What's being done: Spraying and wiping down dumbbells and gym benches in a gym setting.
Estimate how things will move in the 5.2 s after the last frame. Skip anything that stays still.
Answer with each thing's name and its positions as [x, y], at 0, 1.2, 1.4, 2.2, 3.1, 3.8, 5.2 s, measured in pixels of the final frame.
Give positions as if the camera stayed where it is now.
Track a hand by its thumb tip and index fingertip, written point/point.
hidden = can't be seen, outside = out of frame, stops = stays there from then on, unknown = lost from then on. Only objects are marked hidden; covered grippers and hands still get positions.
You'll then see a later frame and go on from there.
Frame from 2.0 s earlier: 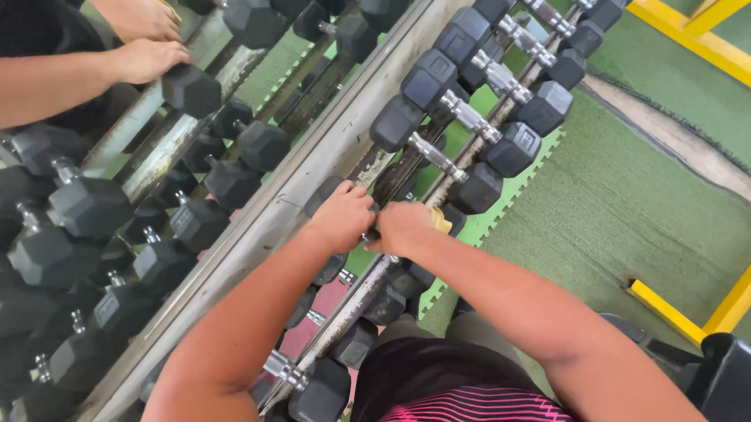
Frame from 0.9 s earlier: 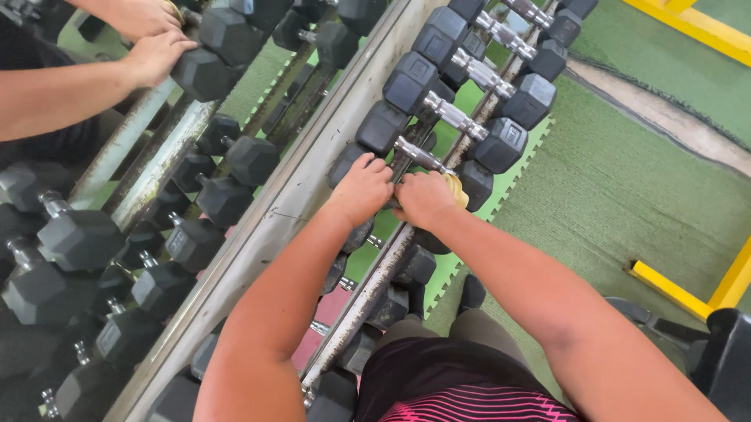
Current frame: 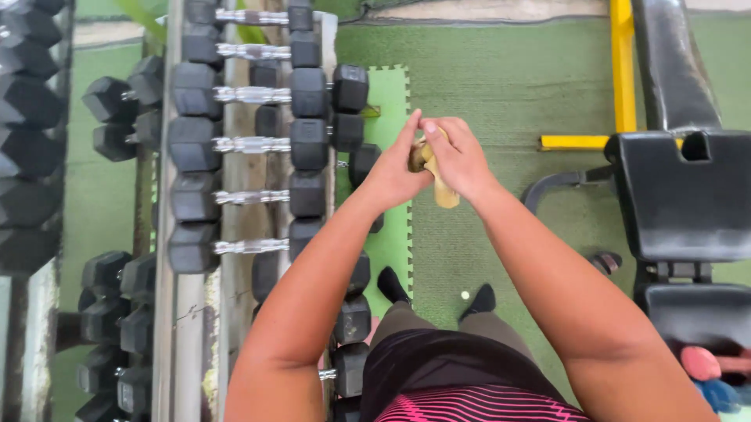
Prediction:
yellow cleaning cloth: [435, 171] outside outside outside [439, 164] [393, 118] [339, 86]
pale green spray bottle: hidden outside outside outside [510, 120] [442, 62] [387, 59]
left hand: [430, 176]/[416, 114] outside outside outside/[740, 334] [438, 163]/[427, 160] [387, 127]/[388, 124] [357, 77]/[340, 85]
right hand: [429, 127]/[423, 123] outside outside outside [505, 112]/[498, 85] [429, 67]/[411, 65] [382, 63]/[352, 62]

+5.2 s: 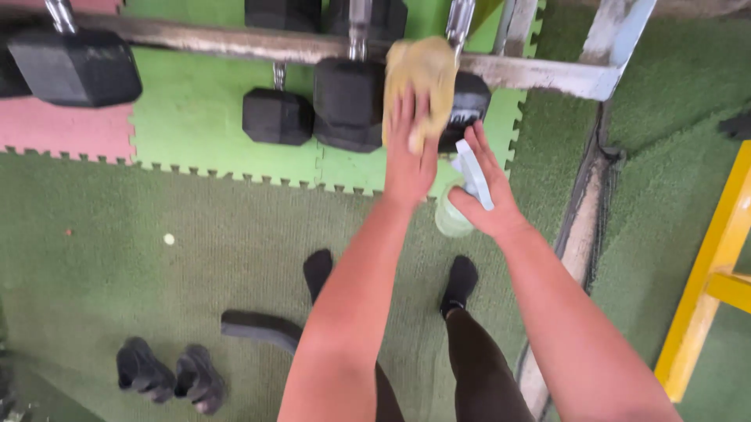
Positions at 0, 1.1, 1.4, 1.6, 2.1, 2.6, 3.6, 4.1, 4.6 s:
yellow cleaning cloth: [420, 88] [418, 91] [436, 129] [460, 78] [460, 87] [382, 156] [356, 88] [350, 85] [320, 86]
pale green spray bottle: [462, 199] [474, 196] [488, 204] [493, 220] [486, 211] [447, 211] [410, 179] [411, 176] [407, 172]
left hand: [435, 133]/[422, 92] [432, 141]/[423, 105] [452, 181]/[457, 139] [489, 116]/[506, 79] [467, 132]/[487, 90] [368, 189]/[362, 161] [394, 123]/[404, 78] [369, 94]/[374, 58] [352, 134]/[337, 90]
right hand: [457, 188]/[472, 126] [468, 191]/[475, 127] [491, 191]/[496, 145] [490, 209]/[498, 166] [482, 205]/[486, 167] [441, 196]/[443, 159] [396, 165]/[412, 101] [397, 170]/[405, 111] [394, 170]/[397, 114]

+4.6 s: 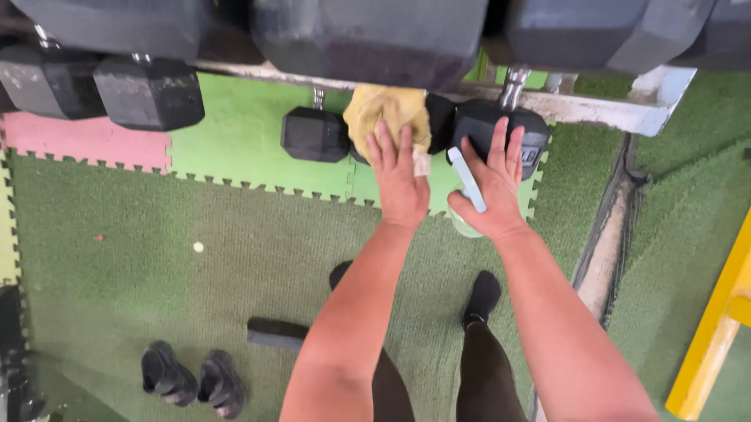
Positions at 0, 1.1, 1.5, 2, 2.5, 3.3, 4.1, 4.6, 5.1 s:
yellow cleaning cloth: [388, 120] [412, 112] [417, 127] [413, 134] [407, 131] [93, 122] [128, 110] [109, 106] [125, 117]
pale green spray bottle: [467, 203] [476, 208] [475, 201] [476, 203] [477, 204] [291, 200] [187, 175] [184, 173] [154, 164]
left hand: [415, 165]/[406, 125] [445, 145]/[448, 113] [418, 176]/[440, 144] [413, 182]/[430, 151] [417, 156]/[436, 118] [115, 155]/[97, 130] [162, 131]/[150, 92] [151, 137]/[122, 99] [149, 169]/[136, 135]
right hand: [456, 202]/[461, 148] [461, 197]/[464, 142] [457, 195]/[468, 143] [461, 191]/[465, 150] [459, 196]/[462, 141] [279, 194]/[276, 153] [182, 171]/[175, 120] [178, 169]/[178, 117] [155, 159]/[130, 102]

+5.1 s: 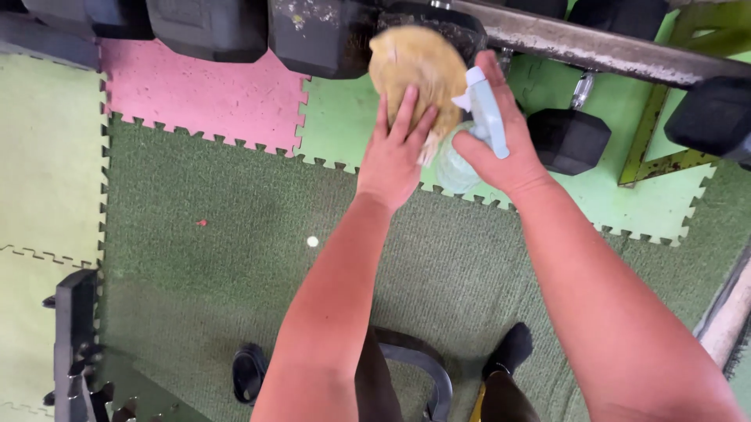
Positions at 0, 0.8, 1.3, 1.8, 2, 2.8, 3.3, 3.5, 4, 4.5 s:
yellow cleaning cloth: [419, 82] [270, 19] [312, 0] [352, 2] [356, 16] [291, 139] outside [264, 28] [269, 18] [275, 46]
pale green spray bottle: [469, 143] [370, 128] [397, 124] [420, 122] [416, 122] [420, 123] [394, 95] [324, 122] [304, 110] [330, 107]
left hand: [414, 148]/[435, 104] [304, 69]/[278, 31] [318, 69]/outside [383, 45]/outside [377, 79]/[375, 29] [308, 155]/[302, 120] [293, 44]/outside [279, 73]/[292, 66] [277, 45]/[296, 46] [312, 98]/[306, 66]
right hand: [462, 136]/[485, 60] [343, 107]/[355, 72] [378, 113]/[392, 36] [405, 109]/[418, 20] [404, 110]/[419, 21] [400, 108]/[406, 28] [383, 90]/[389, 8] [293, 93]/[314, 52] [280, 74]/[305, 41] [305, 88]/[313, 18]

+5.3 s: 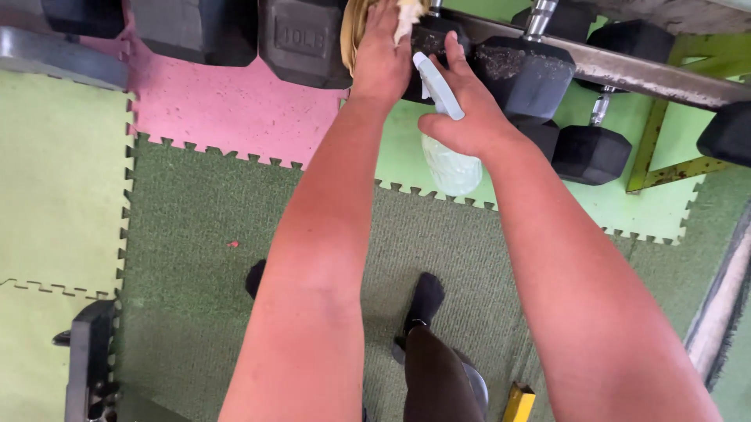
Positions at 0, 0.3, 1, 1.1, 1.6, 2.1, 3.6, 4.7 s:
yellow cleaning cloth: [375, 26] [364, 85] [237, 38] [254, 31] [262, 55] [270, 8] outside [287, 14]
pale green spray bottle: [448, 138] [449, 140] [318, 140] [325, 131] [342, 111] [368, 102] [419, 116] [420, 116]
left hand: [394, 49]/outside [373, 129]/[375, 89] [260, 66]/[278, 67] [272, 55]/[286, 54] [290, 103]/[276, 58] [322, 64]/outside [303, 34]/outside [323, 75]/[306, 21]
right hand: [425, 123]/[428, 57] [428, 124]/[428, 63] [281, 107]/[288, 91] [290, 99]/[304, 73] [321, 88]/[324, 15] [346, 80]/[362, 14] [402, 104]/[407, 40] [405, 107]/[411, 37]

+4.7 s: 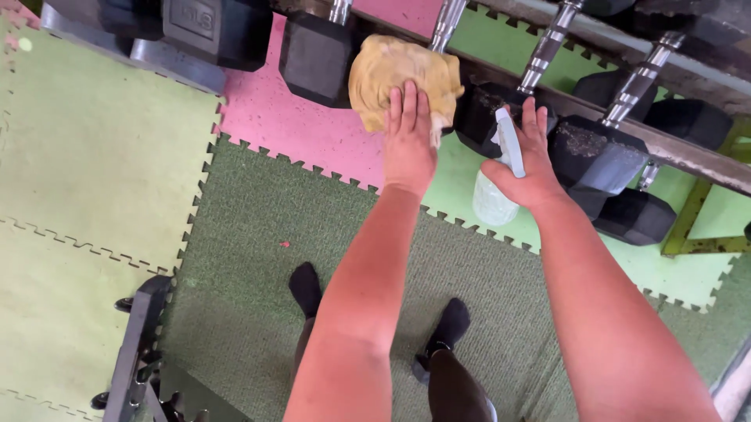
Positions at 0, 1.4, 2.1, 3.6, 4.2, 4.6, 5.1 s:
yellow cleaning cloth: [405, 82] [292, 44] [320, 98] [298, 21] [345, 65] [344, 66] [140, 78]
pale green spray bottle: [499, 178] [363, 130] [396, 146] [396, 142] [401, 143] [404, 146] [236, 121]
left hand: [422, 132]/[420, 91] [307, 93]/[288, 47] [334, 136]/[340, 97] [294, 60]/[284, 18] [369, 104]/[371, 67] [340, 142]/[356, 109] [138, 76]/[133, 65]
right hand: [487, 169]/[503, 111] [355, 106]/[376, 51] [382, 126]/[406, 67] [385, 126]/[405, 67] [389, 126]/[412, 66] [393, 131]/[417, 72] [207, 104]/[222, 75]

